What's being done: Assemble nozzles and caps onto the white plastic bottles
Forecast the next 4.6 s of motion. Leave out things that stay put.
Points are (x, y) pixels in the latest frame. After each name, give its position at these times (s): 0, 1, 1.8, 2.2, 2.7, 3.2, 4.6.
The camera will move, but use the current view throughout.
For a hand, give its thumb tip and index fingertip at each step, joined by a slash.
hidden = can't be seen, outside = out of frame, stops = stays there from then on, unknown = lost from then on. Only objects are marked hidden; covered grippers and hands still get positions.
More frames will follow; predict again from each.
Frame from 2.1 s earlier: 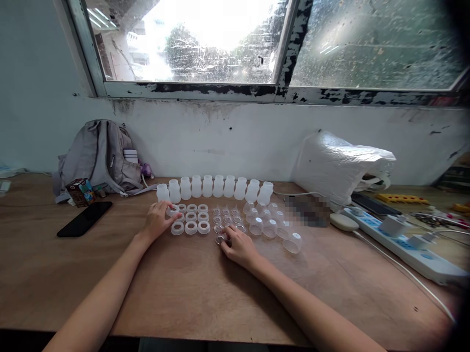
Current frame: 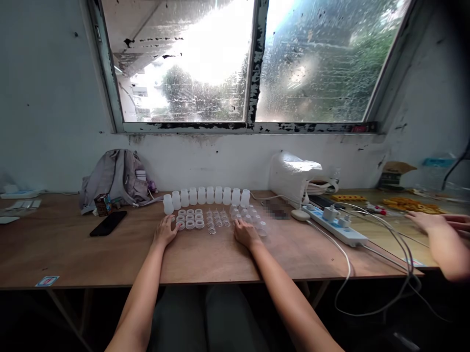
white screw collar ring: (180, 225) (177, 224) (208, 226) (209, 226) (213, 230) stops
left hand: (178, 224)/(175, 215) (180, 227)/(178, 224) (211, 226)/(210, 220) (213, 226)/(211, 221) (217, 236)/(216, 227) (214, 227)/(213, 227) (213, 231)/(221, 225)
right hand: (237, 228)/(234, 223) (216, 228)/(219, 225) (219, 231)/(216, 227) (219, 230)/(216, 227) (219, 230)/(218, 229) (219, 230)/(217, 228) (219, 228)/(220, 225)

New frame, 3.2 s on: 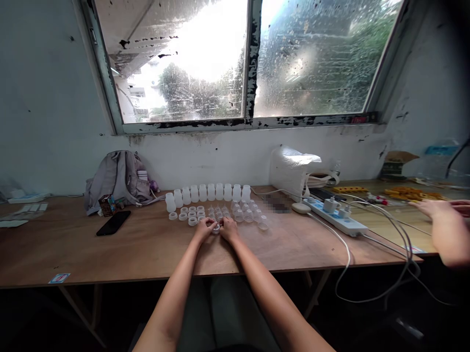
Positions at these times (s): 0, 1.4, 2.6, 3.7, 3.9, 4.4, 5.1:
left hand: (216, 223)/(216, 223) (215, 226)/(223, 221) (222, 232)/(226, 221) (220, 221)/(218, 220) (218, 221)/(216, 221) (214, 218)/(211, 216) (213, 218)/(214, 216)
right hand: (222, 225)/(220, 224) (222, 224)/(222, 220) (226, 223)/(225, 220) (223, 221)/(219, 215) (225, 219)/(217, 217) (227, 220)/(227, 211) (219, 228)/(212, 222)

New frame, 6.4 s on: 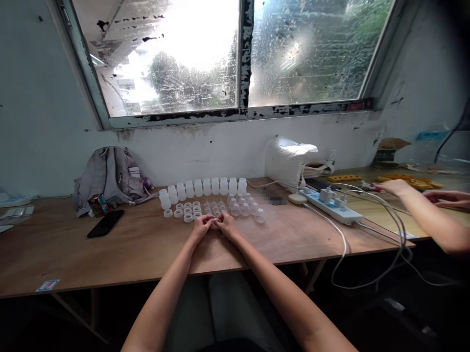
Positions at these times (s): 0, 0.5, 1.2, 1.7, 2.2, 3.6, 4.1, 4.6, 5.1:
white plastic bottle: (164, 199) (164, 199) (164, 199) (164, 199) (164, 196) (209, 213) stops
white screw collar ring: (214, 225) (214, 223) (208, 219) (209, 221) (211, 219) (217, 207) (219, 212) stops
clear silicone nozzle: hidden hidden (212, 220) (214, 220) (215, 217) (221, 204) (222, 209) (223, 212) (224, 212)
left hand: (214, 220)/(216, 218) (214, 220)/(216, 218) (206, 214)/(209, 213) (207, 212)/(209, 214) (170, 197)/(163, 194) (211, 211)/(214, 209) (212, 213)/(216, 211) (213, 217)/(216, 214) (212, 227)/(215, 215)
right hand: (216, 221)/(218, 222) (217, 221)/(219, 222) (214, 220)/(214, 220) (215, 218)/(217, 223) (217, 215)/(219, 219) (223, 199)/(222, 202) (223, 204)/(230, 211) (223, 209)/(231, 213) (221, 213)/(222, 210)

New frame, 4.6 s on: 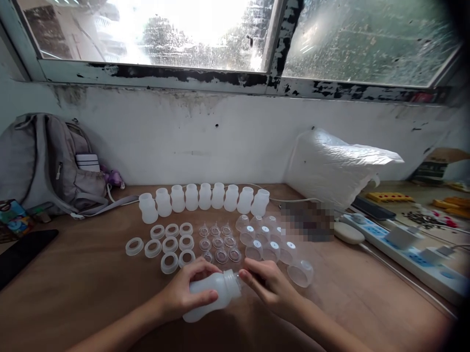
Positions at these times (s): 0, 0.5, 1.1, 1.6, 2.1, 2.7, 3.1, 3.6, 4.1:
white plastic bottle: (208, 297) (211, 300) (212, 304) (204, 290) (207, 292) (208, 299) (206, 303) (212, 310) (213, 310)
white screw collar ring: (231, 285) (230, 294) (228, 294) (222, 275) (225, 276) (230, 284) (231, 293) (234, 301) (233, 302)
clear silicone nozzle: (239, 280) (245, 288) (243, 286) (233, 264) (234, 265) (239, 271) (242, 283) (243, 290) hidden
clear dome cap: (254, 252) (254, 252) (254, 252) (254, 252) (251, 248) (241, 270) (243, 283) (244, 292) (241, 293)
left hand: (219, 299)/(222, 277) (215, 331)/(221, 283) (221, 324)/(223, 280) (218, 307)/(219, 279) (221, 307)/(221, 280) (222, 311)/(223, 291) (220, 322)/(224, 298) (223, 332)/(227, 299) (224, 329)/(226, 289)
right hand: (240, 273)/(257, 286) (240, 296)/(237, 275) (229, 302)/(226, 279) (257, 245)/(254, 237) (264, 239)/(257, 234) (250, 258)/(247, 261) (249, 269)/(241, 275) (245, 277)/(240, 284) (241, 273)/(235, 279)

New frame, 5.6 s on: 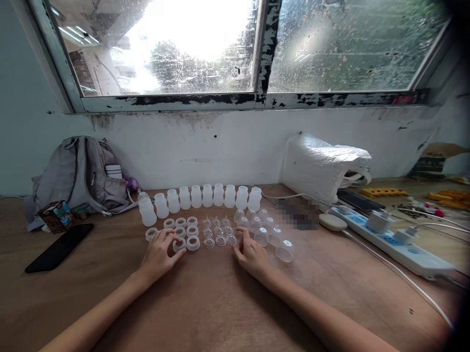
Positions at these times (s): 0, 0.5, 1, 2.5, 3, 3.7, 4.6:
white screw collar ring: (179, 244) (192, 244) (211, 259) (221, 258) (225, 259) (226, 262) (222, 263)
clear silicone nozzle: (231, 240) (231, 239) (216, 270) (219, 263) (222, 263) (223, 263) (216, 262)
left hand: (182, 250)/(180, 242) (196, 250)/(197, 247) (210, 268)/(210, 250) (212, 259)/(212, 246) (218, 286)/(222, 255) (214, 288)/(223, 257) (211, 259)/(212, 262)
right hand: (236, 244)/(236, 231) (232, 240)/(233, 235) (222, 273)/(217, 264) (225, 262)/(227, 261) (230, 261)/(230, 256) (229, 259)/(226, 252) (229, 262)/(221, 254)

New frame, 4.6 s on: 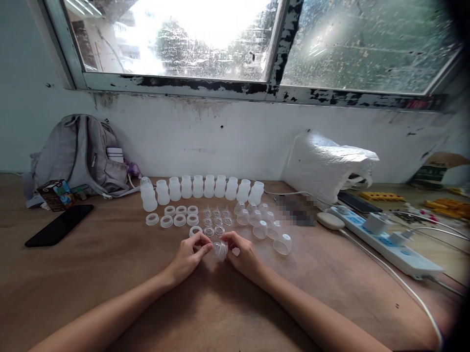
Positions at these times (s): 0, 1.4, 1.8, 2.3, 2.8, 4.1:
white plastic bottle: (163, 193) (163, 193) (163, 193) (163, 193) (163, 193) (203, 237)
white screw collar ring: (221, 250) (214, 248) (212, 249) (212, 247) (218, 243) (221, 240)
clear silicone nozzle: (217, 248) (217, 248) (220, 246) (220, 244) (223, 241) (225, 235)
left hand: (212, 245)/(212, 248) (214, 257)/(216, 238) (211, 257)/(220, 239) (207, 257)/(217, 245) (188, 202)/(183, 186) (203, 242)/(205, 223)
right hand: (228, 250)/(221, 242) (226, 253)/(225, 244) (226, 246)/(226, 247) (227, 245)/(227, 247) (231, 240)/(231, 243) (233, 235)/(230, 235)

